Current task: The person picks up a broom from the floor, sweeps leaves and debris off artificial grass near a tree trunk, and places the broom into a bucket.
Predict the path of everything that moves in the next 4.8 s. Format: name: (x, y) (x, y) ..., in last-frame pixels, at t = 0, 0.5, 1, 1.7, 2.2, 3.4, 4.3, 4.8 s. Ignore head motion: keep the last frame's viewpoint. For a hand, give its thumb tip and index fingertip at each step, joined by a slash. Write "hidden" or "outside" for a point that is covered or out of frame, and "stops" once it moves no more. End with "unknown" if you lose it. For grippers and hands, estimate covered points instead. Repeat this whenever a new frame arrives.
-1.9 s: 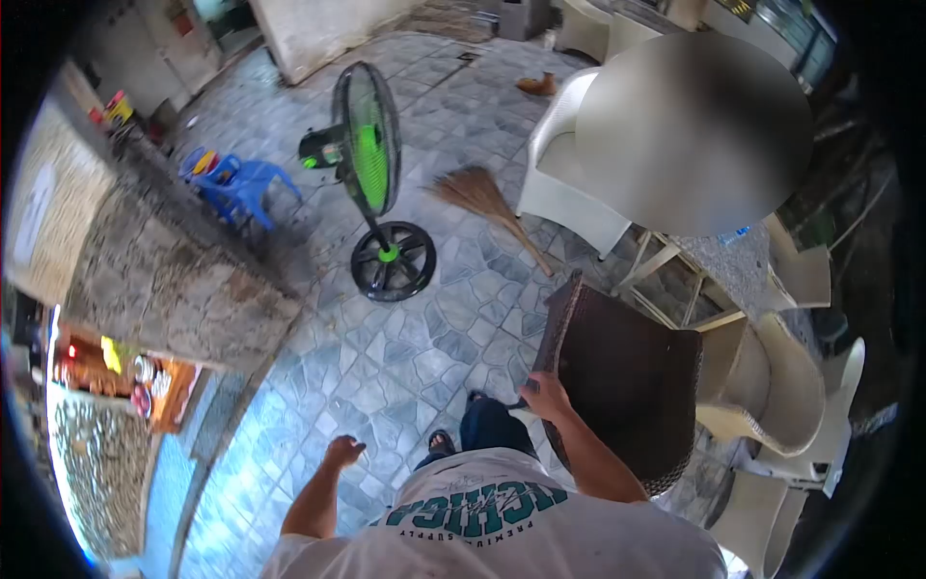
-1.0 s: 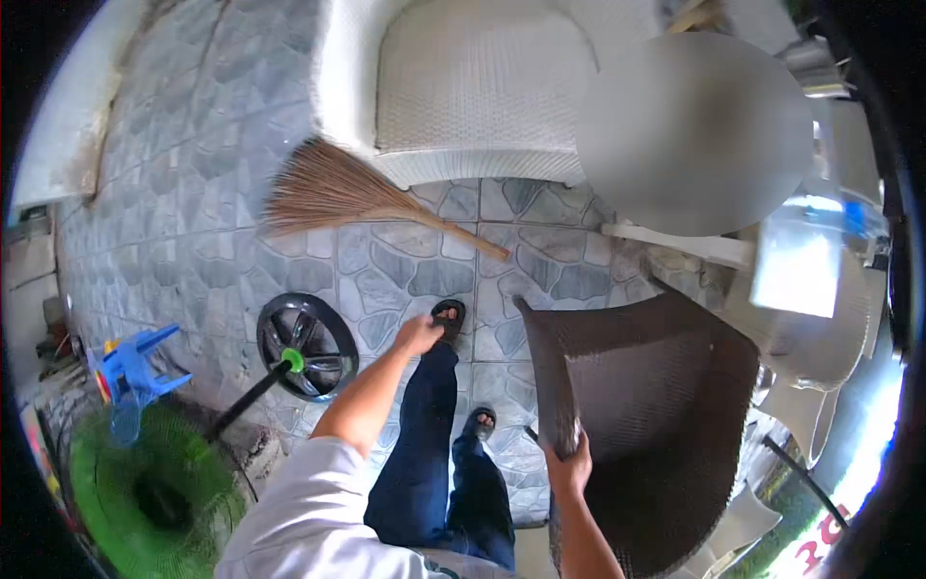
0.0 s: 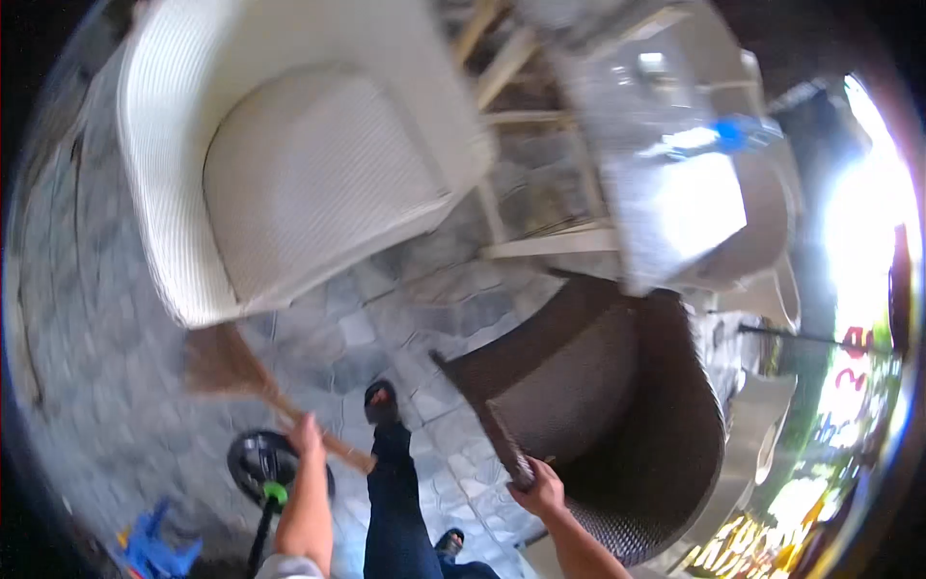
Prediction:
straw hand broom: (265, 388) (363, 507) outside (788, 450) (793, 365) (804, 167) (785, 59) (751, 15)
left hand: (310, 414)/(306, 412) (412, 533)/(411, 527) outside (756, 482)/(753, 470) (746, 392)/(739, 391) (790, 172)/(788, 167) (757, 64)/(752, 60) (705, 44)/(704, 47)
right hand: (511, 485)/(531, 458) outside outside (757, 492)/(751, 488) (778, 409)/(776, 410) (812, 208)/(810, 210) (779, 79)/(778, 80) (752, 38)/(752, 39)

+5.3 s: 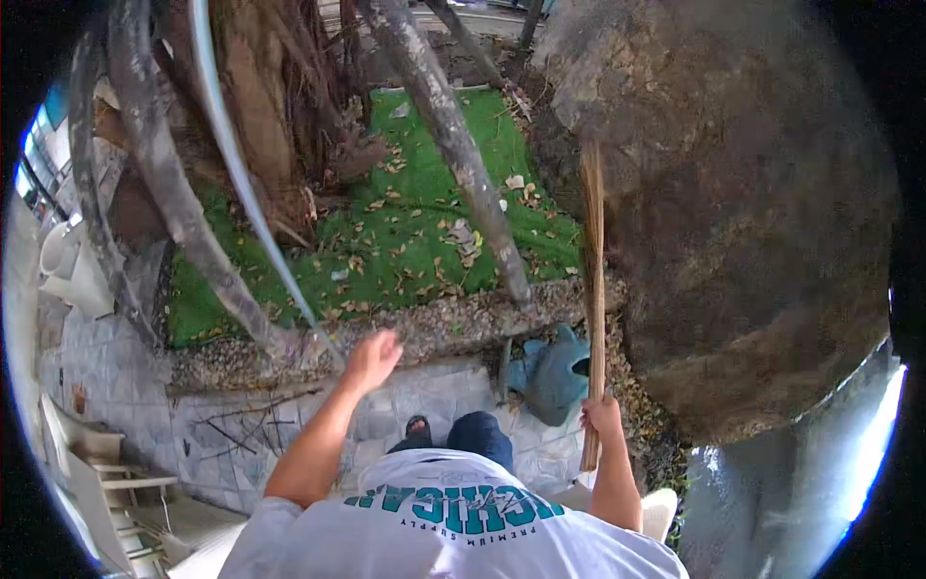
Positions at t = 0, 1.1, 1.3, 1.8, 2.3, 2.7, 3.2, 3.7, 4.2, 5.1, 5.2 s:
straw hand broom: (595, 282) (540, 129) (527, 118) (519, 117) (508, 167) (507, 143) (460, 171) (496, 164) (577, 188) (571, 188) (563, 190)
left hand: (399, 353)/(392, 341) (468, 82)/(463, 64) (465, 83)/(459, 68) (470, 77)/(461, 68) (459, 83)/(452, 72) (462, 85)/(454, 76) (465, 84)/(456, 78) (464, 84)/(458, 76) (461, 87)/(458, 78) (467, 84)/(466, 75) (467, 85)/(466, 76)
right hand: (587, 400)/(590, 403) (538, 163)/(537, 165) (526, 151)/(528, 152) (525, 141)/(527, 143) (595, 173)/(583, 173) (577, 176)/(569, 173) (514, 188)/(507, 186) (570, 185)/(566, 185) (620, 235)/(621, 237) (604, 230)/(604, 228) (590, 228)/(591, 228)

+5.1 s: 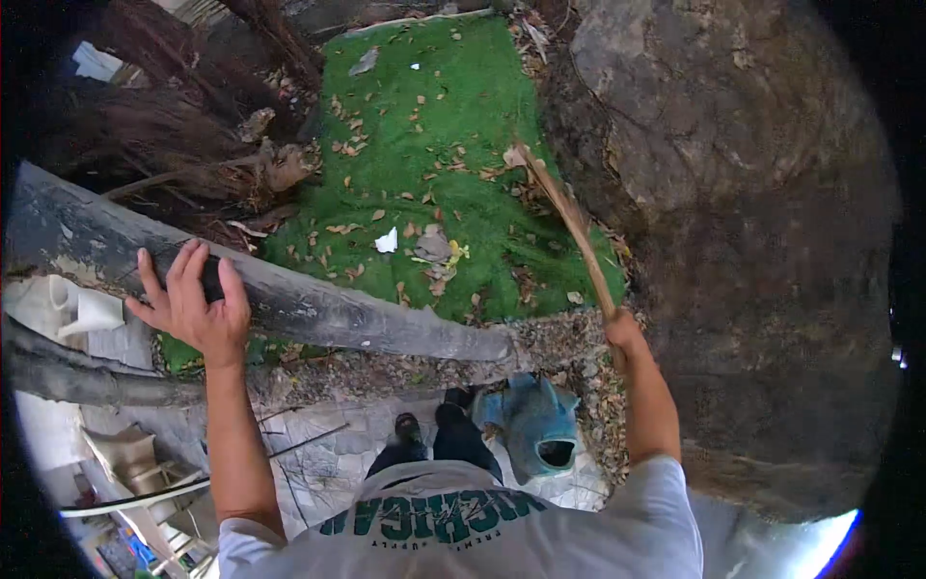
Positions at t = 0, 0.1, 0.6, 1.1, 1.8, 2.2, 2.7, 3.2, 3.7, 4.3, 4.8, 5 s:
straw hand broom: (574, 232) (563, 227) (574, 196) (526, 202) (513, 182) (490, 197) (495, 191) (494, 220) (497, 279) (540, 316) (564, 297) (559, 272)
right hand: (608, 321)/(611, 311) (591, 304)/(594, 297) (629, 292)/(636, 278) (644, 302)/(636, 281) (621, 270)/(616, 247) (582, 267)/(581, 248) (538, 256)/(539, 244) (581, 312)/(580, 281) (628, 340)/(614, 308) (617, 436)/(624, 402) (579, 428)/(593, 403) (562, 369)/(568, 352)

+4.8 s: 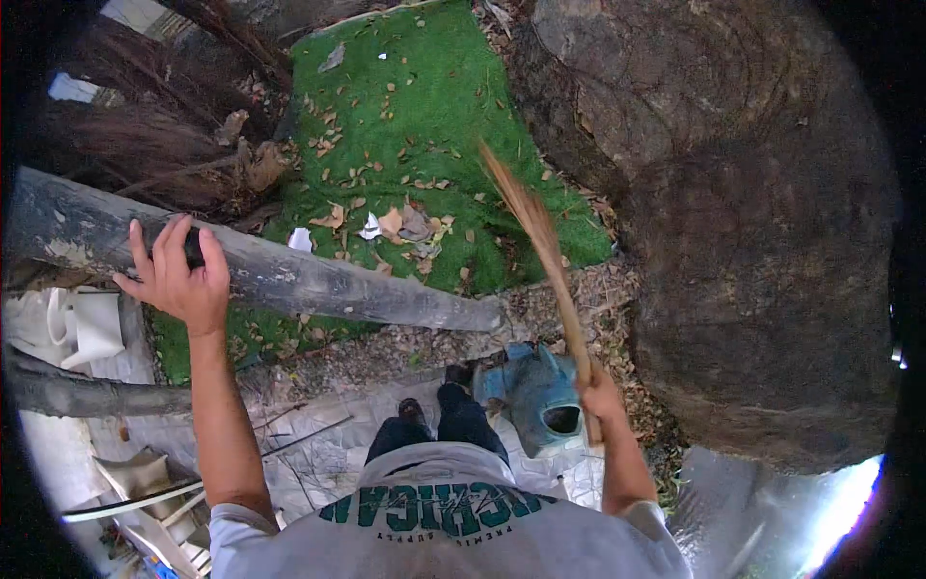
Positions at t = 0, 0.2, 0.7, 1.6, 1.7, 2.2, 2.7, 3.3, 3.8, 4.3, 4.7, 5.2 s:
straw hand broom: (547, 249) (539, 225) (466, 229) (512, 289) (523, 270) (453, 258) (447, 223) (414, 226) (415, 239) (429, 249) (433, 202) (420, 176)
right hand: (579, 382)/(590, 356) (555, 323)/(559, 307) (549, 361)/(547, 328) (607, 402)/(602, 373) (610, 390)/(608, 360) (573, 360)/(564, 326) (549, 294)/(558, 272) (535, 195)/(526, 187) (534, 198)/(526, 194) (538, 214)/(537, 205) (516, 197)/(516, 192) (512, 182)/(513, 175)

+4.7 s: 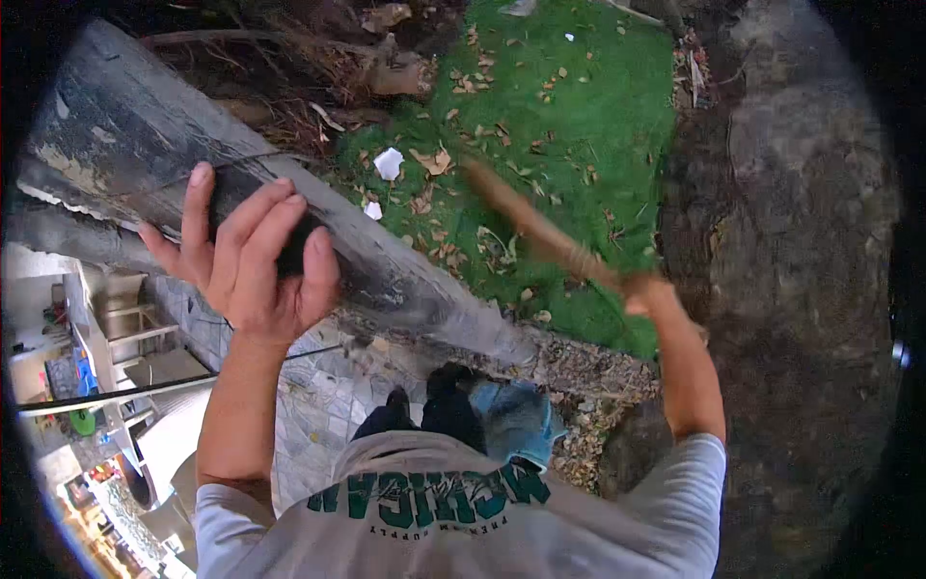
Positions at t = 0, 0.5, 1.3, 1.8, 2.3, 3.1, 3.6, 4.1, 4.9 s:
straw hand broom: (564, 249) (569, 215) (578, 145) (539, 251) (554, 274) (574, 91) (532, 207) (581, 80) (563, 225)
left hand: (311, 221)/(299, 199) (313, 219)/(301, 195) (309, 229)/(294, 197) (310, 228)/(297, 202) (315, 218)/(302, 193) (309, 282)/(290, 247) (304, 284)/(285, 256) (309, 290)/(306, 253) (303, 248)/(290, 227)
right hand: (641, 308)/(642, 299) (649, 293)/(651, 283) (629, 214)/(630, 209) (666, 287)/(655, 265) (667, 318)/(667, 310) (606, 149)/(615, 141) (668, 210)/(659, 198) (605, 132)/(611, 134) (657, 326)/(657, 303)

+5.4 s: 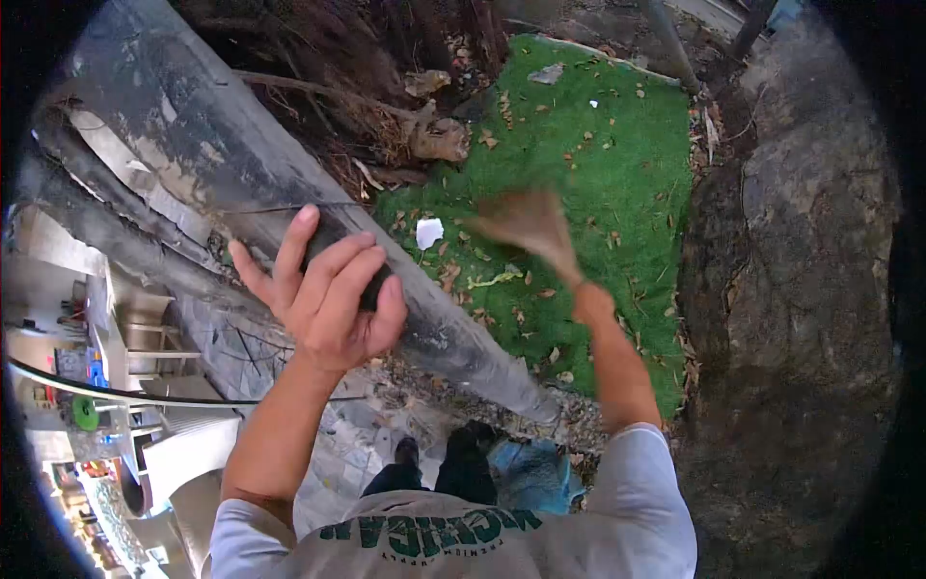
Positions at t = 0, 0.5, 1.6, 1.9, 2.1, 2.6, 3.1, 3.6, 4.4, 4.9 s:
straw hand broom: (553, 249) (567, 276) (585, 384) (557, 521) outside (401, 511) (373, 468) (334, 521) (344, 555) (311, 535)
left hand: (386, 272)/(378, 256) (386, 273)/(379, 257) (297, 402)/(278, 386) (333, 491)/(333, 477) (331, 501)/(330, 495) (318, 487)/(318, 488) (308, 510)/(309, 511) (330, 492)/(331, 492) (451, 429)/(469, 426) (425, 411)/(424, 389)
right hand: (583, 312)/(586, 304) (631, 367)/(633, 344) (617, 481)/(633, 463) outside outside outside (393, 533)/(398, 528) outside outside outside

